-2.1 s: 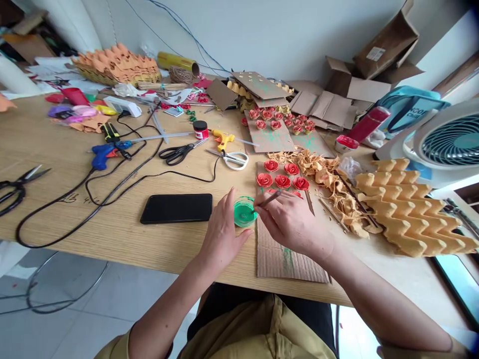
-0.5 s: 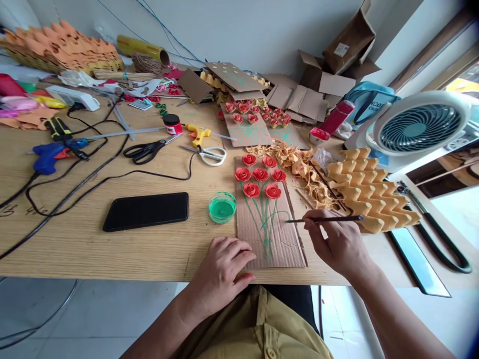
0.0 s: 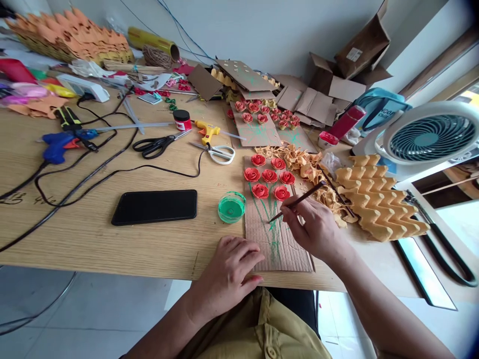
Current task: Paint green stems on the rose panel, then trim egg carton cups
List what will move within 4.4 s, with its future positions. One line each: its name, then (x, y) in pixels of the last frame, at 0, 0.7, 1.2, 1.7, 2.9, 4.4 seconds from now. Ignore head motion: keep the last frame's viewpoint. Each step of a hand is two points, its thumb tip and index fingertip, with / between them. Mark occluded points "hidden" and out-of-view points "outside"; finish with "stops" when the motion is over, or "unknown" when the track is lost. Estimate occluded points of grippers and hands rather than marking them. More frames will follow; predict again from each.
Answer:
long dark paintbrush: (296, 202) (326, 211) (351, 217) (357, 197) (325, 190) (268, 189)
left hand: (260, 275)/(265, 263) (260, 273)/(265, 262) (262, 274)/(265, 263) (251, 263)/(257, 261) (236, 242)/(234, 231) (249, 256)/(256, 249)
right hand: (285, 211)/(284, 215) (309, 215)/(306, 221) (329, 220)/(326, 226) (300, 206)/(298, 211) (297, 201)/(298, 206) (258, 197)/(261, 204)

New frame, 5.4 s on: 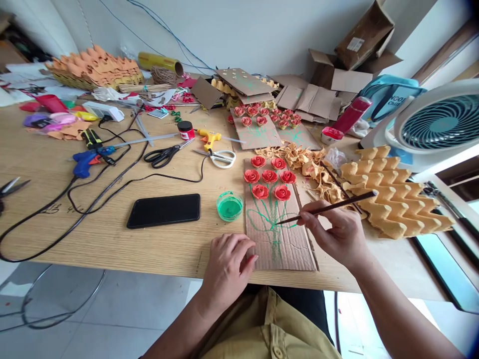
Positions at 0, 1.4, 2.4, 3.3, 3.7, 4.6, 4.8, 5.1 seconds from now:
long dark paintbrush: (326, 208) (348, 211) (343, 199) (322, 230) (316, 273) (330, 232) (329, 233) (332, 242)
left hand: (252, 255)/(256, 249) (251, 254)/(255, 249) (251, 255)/(254, 253) (249, 250)/(254, 250) (240, 250)/(253, 248) stops
right hand: (302, 217)/(301, 222) (307, 217)/(302, 222) (295, 208)/(290, 214) (300, 233)/(297, 235) (288, 269)/(285, 275) (308, 233)/(301, 231) (307, 234)/(301, 233) (311, 242)/(304, 243)

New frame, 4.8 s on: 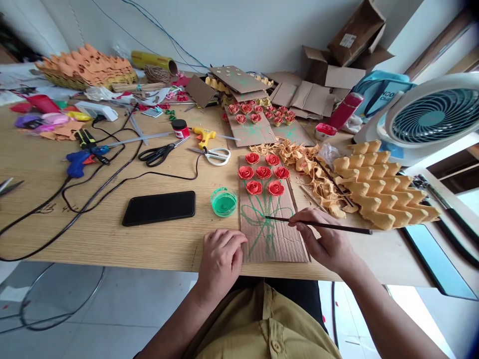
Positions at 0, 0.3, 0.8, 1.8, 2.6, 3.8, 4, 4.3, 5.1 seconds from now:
long dark paintbrush: (318, 224) (321, 233) (343, 252) (324, 240) (311, 235) (322, 224) (311, 214) (308, 216) (338, 213)
right hand: (298, 226)/(292, 226) (301, 234)/(294, 234) (322, 254)/(318, 260) (301, 242)/(293, 242) (291, 237)/(285, 239) (301, 223)/(294, 224) (294, 214)/(287, 214) (294, 216)/(288, 219) (312, 215)/(305, 218)

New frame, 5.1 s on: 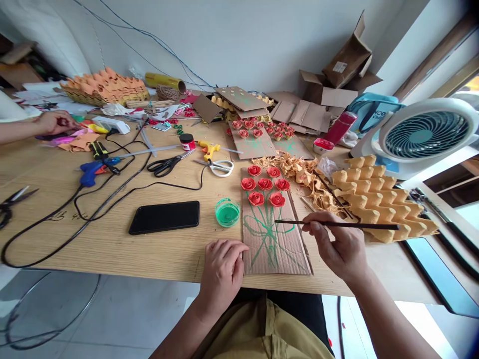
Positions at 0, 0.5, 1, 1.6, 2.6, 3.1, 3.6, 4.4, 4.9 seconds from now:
small green paint cup: (228, 213) (228, 213) (229, 213) (225, 211) (211, 126) stops
long dark paintbrush: (336, 224) (284, 226) (232, 242) (220, 243) (204, 120) stops
left hand: (238, 254)/(249, 252) (225, 238)/(217, 221) (227, 224)/(221, 195) (227, 220)/(221, 192) (216, 132)/(212, 114) (215, 132)/(204, 119) (179, 110)/(165, 93) (248, 246)/(238, 231) (246, 238)/(246, 230)
right hand: (313, 226)/(306, 229) (270, 227)/(260, 226) (234, 231)/(229, 234) (268, 233)/(257, 218) unknown

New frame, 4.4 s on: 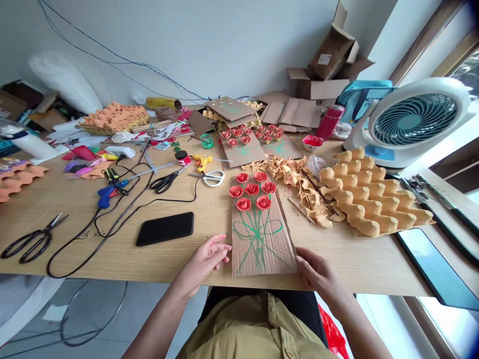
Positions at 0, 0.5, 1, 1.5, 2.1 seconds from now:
cardboard panel with seven red roses: (259, 222) (257, 228) (251, 222) (243, 194) (270, 140)
left hand: (230, 251)/(226, 237) (228, 244)/(231, 236) (222, 222)/(225, 212) (214, 191)/(217, 186) (215, 193)/(222, 189)
right hand: (294, 254)/(288, 252) (293, 251)/(285, 242) (292, 244)/(281, 232) (276, 211)/(271, 199) (303, 157)/(301, 143)

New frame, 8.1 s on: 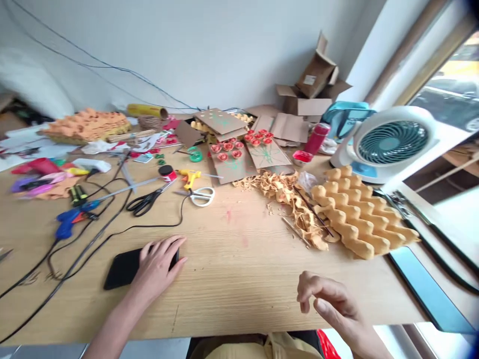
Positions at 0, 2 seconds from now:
left hand: (184, 254)/(186, 240) (169, 243)/(174, 237)

